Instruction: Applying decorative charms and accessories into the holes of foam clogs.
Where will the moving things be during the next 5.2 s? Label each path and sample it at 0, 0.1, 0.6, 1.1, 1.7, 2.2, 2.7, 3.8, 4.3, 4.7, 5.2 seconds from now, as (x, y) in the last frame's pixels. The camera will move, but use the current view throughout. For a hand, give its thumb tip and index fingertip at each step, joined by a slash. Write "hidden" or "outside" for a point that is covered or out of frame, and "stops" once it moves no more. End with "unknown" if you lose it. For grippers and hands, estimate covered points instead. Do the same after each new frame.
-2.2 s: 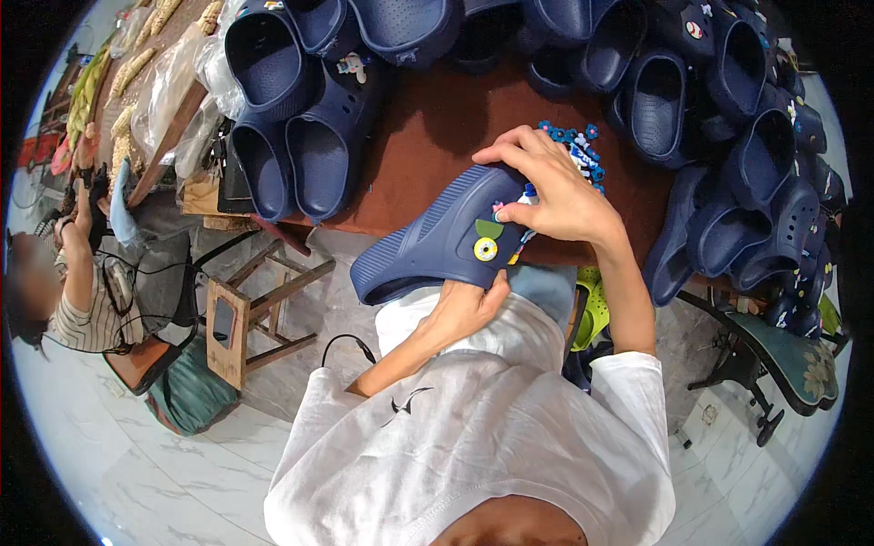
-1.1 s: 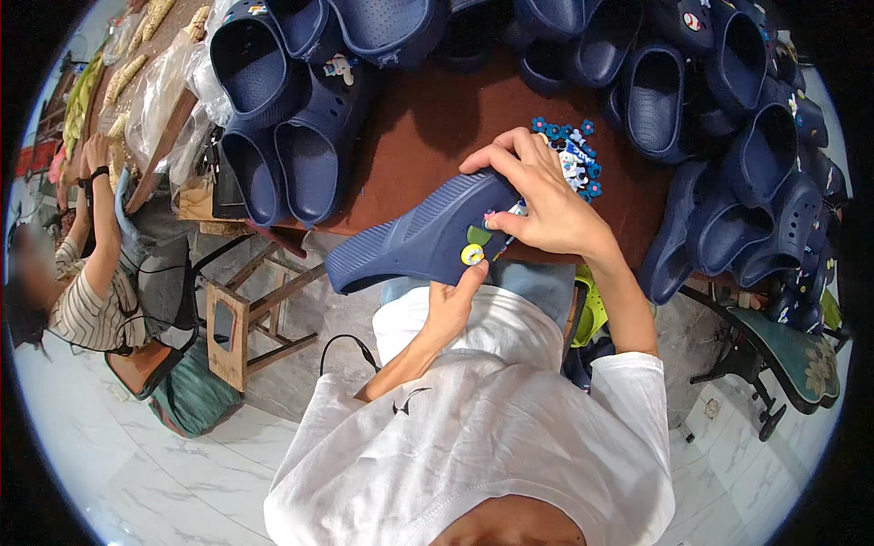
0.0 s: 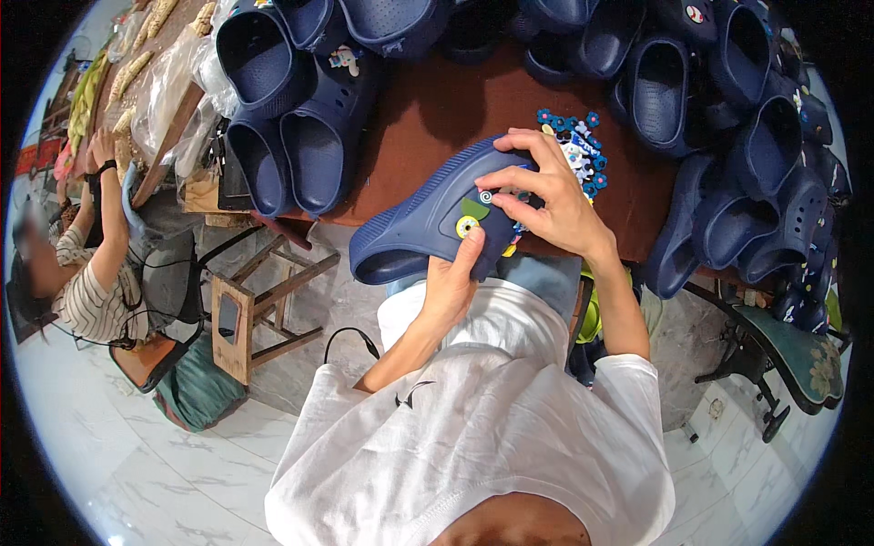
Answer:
navy clog with yellow and green charms: (444, 216) (444, 216) (443, 214) (451, 217) (452, 219) (454, 220) (483, 212) (557, 179) (439, 195) (489, 170) (518, 139)
round lollipop charm with pink bow: (485, 197) (486, 199) (491, 203) (496, 206) hidden hidden (472, 209) (530, 152) (403, 148) (463, 124) (495, 78)
left hand: (483, 231)/(479, 201) (483, 232)/(478, 203) (480, 236)/(474, 212) (454, 237)/(479, 221) (483, 238)/(480, 213) (494, 243)/(488, 215) (463, 238)/(457, 213) (524, 218)/(542, 189) (422, 231)/(414, 197) (461, 267)/(414, 192) (471, 260)/(440, 190)
right hand: (500, 204)/(489, 185) (501, 211)/(489, 189) (495, 234)/(481, 208) (487, 258)/(479, 236) (498, 236)/(487, 215) (505, 238)/(488, 210) (528, 235)/(534, 210) (492, 266)/(514, 223) (451, 249)/(459, 220) (484, 253)/(500, 208) (512, 244)/(528, 181)

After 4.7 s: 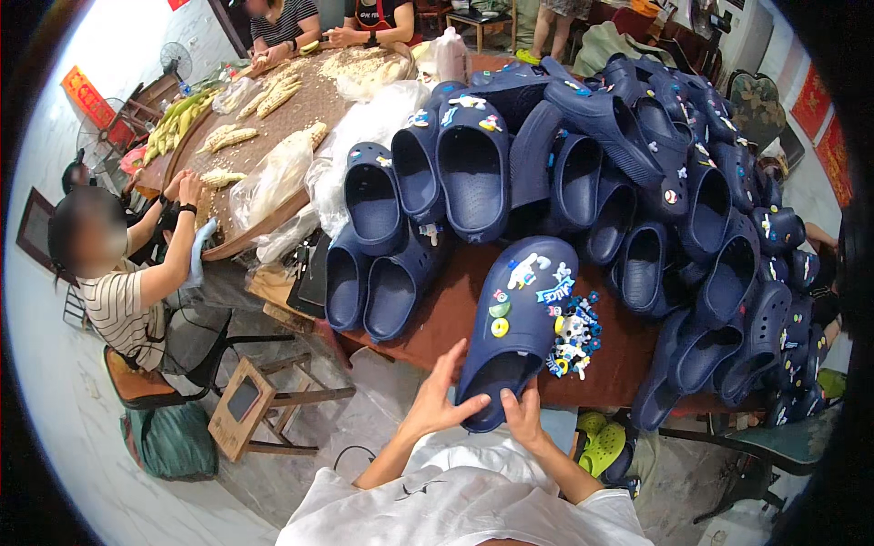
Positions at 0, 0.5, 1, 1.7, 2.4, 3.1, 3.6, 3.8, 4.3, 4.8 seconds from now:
navy clog with yellow and green charms: (516, 328) (536, 309) (455, 264) (378, 200) (381, 193) (381, 189) (378, 199) stops
navy clog with open holes: (731, 270) (731, 270) (731, 270) (731, 270) (731, 270) (731, 270) (731, 270) (731, 270) (731, 270) (574, 322)
round lollipop charm with pink bow: (500, 296) (528, 265) (407, 220) hidden hidden hidden hidden hidden hidden hidden
left hand: (484, 398)/(460, 339) (494, 390)/(480, 339) (424, 359)/(405, 320) (360, 262)/(358, 240) (359, 249)/(344, 231) (338, 262)/(329, 245) (361, 316)/(344, 297) (390, 329)/(373, 308) (448, 348)/(447, 328) (510, 385)/(502, 346)
right hand: (502, 392)/(517, 362) (525, 381)/(541, 340) (491, 389)/(490, 360) (488, 406)/(485, 395) (488, 413)/(485, 403) (525, 396)/(525, 387) (695, 338)/(692, 322) (717, 310)/(697, 301) (717, 295)/(702, 288) (557, 420)/(556, 398)

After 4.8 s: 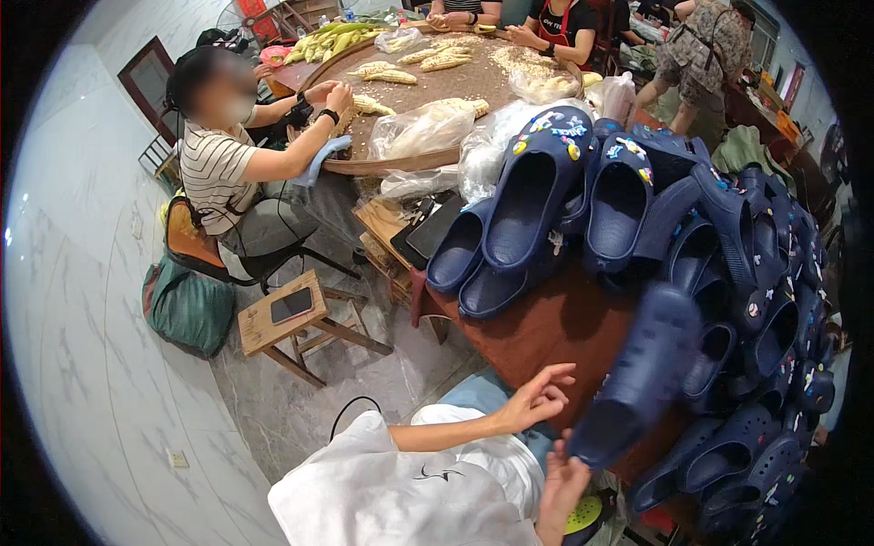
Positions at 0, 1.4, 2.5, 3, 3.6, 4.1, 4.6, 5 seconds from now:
navy clog with open holes: (639, 375) (553, 342) (553, 339) (553, 337) (563, 330) (580, 339) stops
blue and white lettering charm: hidden hidden (606, 389) (586, 384) (588, 379) (587, 361) (580, 359) (576, 360)
left hand: (560, 406)/(568, 369) (534, 343)/(536, 324) (572, 370)/(564, 342) (579, 359)/(565, 350) (568, 351)/(567, 340) (569, 361)/(572, 351) stops
right hand: (576, 459)/(583, 440) (598, 401)/(604, 397) (604, 394)/(606, 391) (587, 390)/(594, 382) (588, 381)/(592, 379) (587, 366)/(588, 360) (582, 364)/(582, 359) (579, 364)/(578, 362)

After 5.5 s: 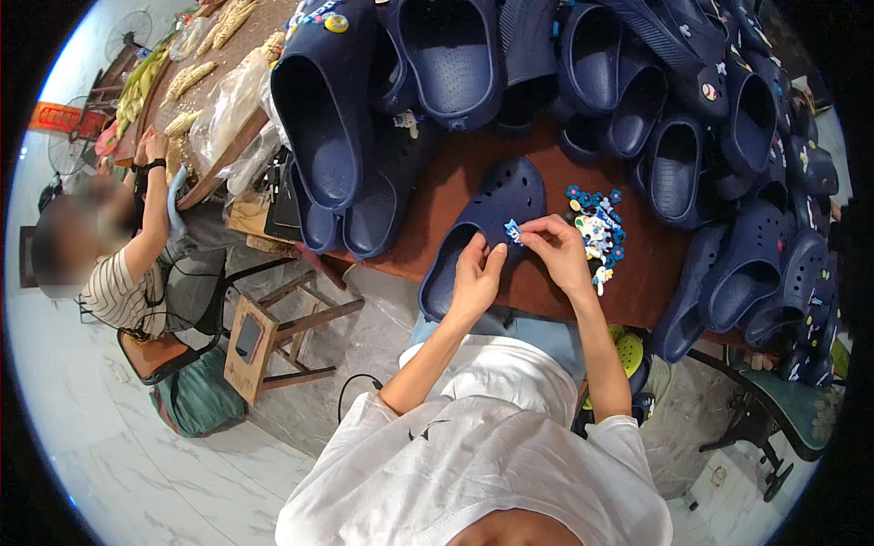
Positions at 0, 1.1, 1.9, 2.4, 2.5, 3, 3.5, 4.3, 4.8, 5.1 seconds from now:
navy clog with open holes: (485, 232) (485, 230) (493, 237) (494, 244) (498, 245) (494, 245) (495, 262) (495, 266) stops
blue and white lettering charm: (513, 232) (515, 238) (514, 240) (515, 252) (518, 252) (519, 253) (519, 273) (522, 281) (529, 281) (530, 284)
blue flower charm: hidden hidden hidden hidden hidden (620, 239) (556, 239) (538, 243) (540, 251) (541, 255)
left hand: (505, 244)/(507, 233) (506, 236)/(499, 220) (487, 227)/(497, 219) (490, 241)/(495, 226) (493, 240)/(498, 225) (498, 230)/(510, 216) (495, 254)/(510, 239) (511, 274)/(520, 267) (519, 293)/(519, 283) (524, 298)/(522, 293)
right hand: (521, 237)/(521, 229) (523, 237)/(526, 227) (594, 278)/(611, 259) (620, 244)/(623, 236) (619, 242)/(626, 235) (615, 241)/(625, 241) (558, 249)/(566, 243) (540, 251)/(543, 243) (542, 256)/(545, 248) (543, 258)/(545, 249)

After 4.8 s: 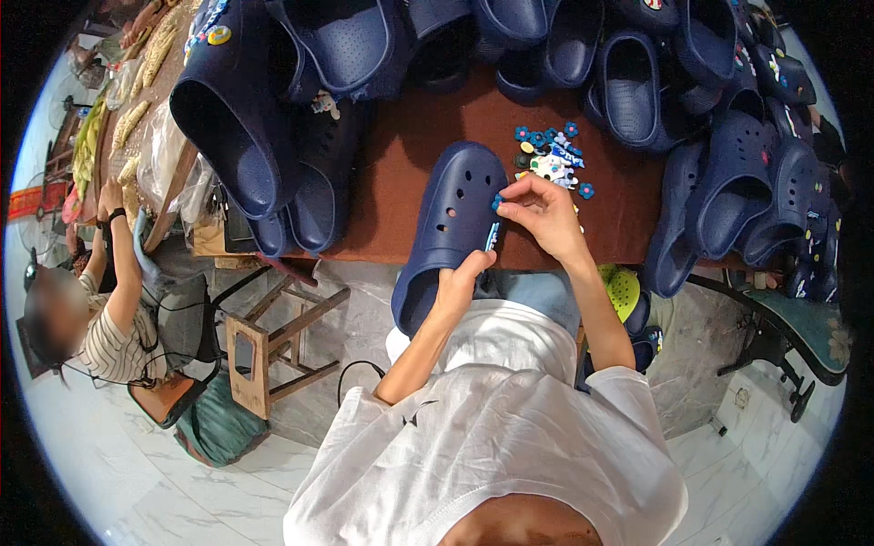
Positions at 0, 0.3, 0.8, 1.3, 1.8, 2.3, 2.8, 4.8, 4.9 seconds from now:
navy clog with open holes: (451, 232) (448, 235) (449, 236) (449, 234) (454, 240) (458, 241) (458, 237) (458, 245) (455, 249)
blue and white lettering charm: (492, 238) (492, 241) (492, 245) (490, 247) (483, 264) (476, 263) (478, 259) (502, 264) (504, 264)
blue flower charm: (497, 203) (499, 207) (499, 208) (498, 209) (491, 218) (488, 220) (491, 217) (519, 227) (521, 232)
left hand: (484, 252)/(482, 242) (489, 256)/(486, 252) (489, 265)/(482, 273) (473, 270)/(477, 258) (457, 271)/(466, 244) (445, 265)/(454, 232) (444, 249)/(450, 226) (481, 265)/(486, 258) (490, 281)/(489, 278)
right hand: (500, 209)/(502, 199) (502, 210)/(502, 200) (500, 212)/(502, 175) (497, 213)/(499, 168) (489, 221)/(498, 180) (503, 224)/(513, 189) (569, 191)/(570, 175) (511, 207)/(510, 193) (513, 207)/(512, 190)

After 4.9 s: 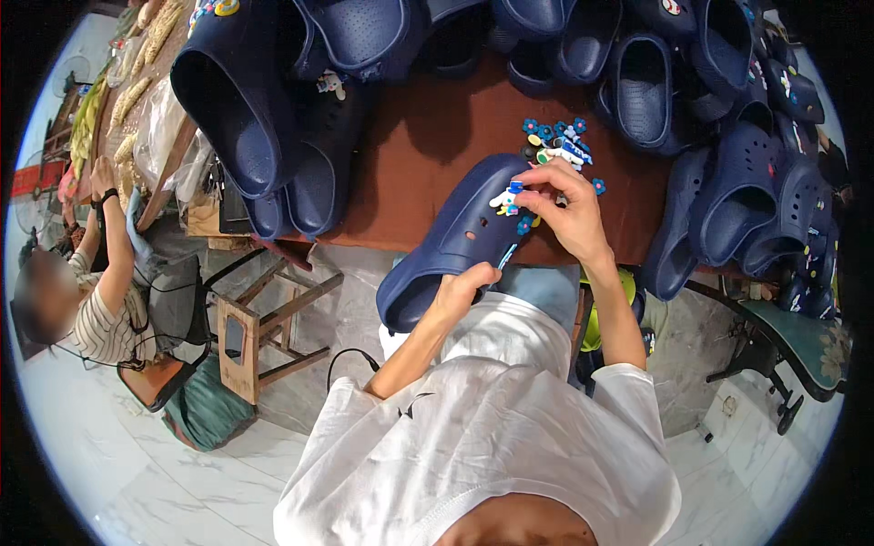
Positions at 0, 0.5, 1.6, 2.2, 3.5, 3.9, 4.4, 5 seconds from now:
blue and white lettering charm: (505, 257) (506, 257) (472, 255) (471, 251) (470, 247) (481, 251) (496, 253) (500, 254)
blue flower charm: (524, 225) (526, 225) (491, 213) (489, 208) (486, 203) (500, 208) (506, 210) (515, 213)
white cartoon dog charm: (507, 198) (509, 194) (462, 182) (459, 177) (454, 174) (472, 178) (485, 180) (493, 181)
small pink charm: hidden hidden hidden hidden (572, 214) (567, 206) (512, 186) (524, 183)
left hand: (491, 273)/(489, 270) (485, 274)/(487, 264) (436, 238)/(448, 218) (418, 217)/(441, 208) (403, 228)/(434, 207) (424, 230)/(449, 210) (443, 236)/(462, 213) (457, 239)/(470, 215)
right hand: (519, 199)/(519, 182) (519, 198)/(522, 172) (567, 186)/(564, 175) (555, 228)/(564, 215) (560, 208)/(568, 200) (565, 213)/(572, 208) (511, 205)/(518, 196) (519, 196)/(526, 175)

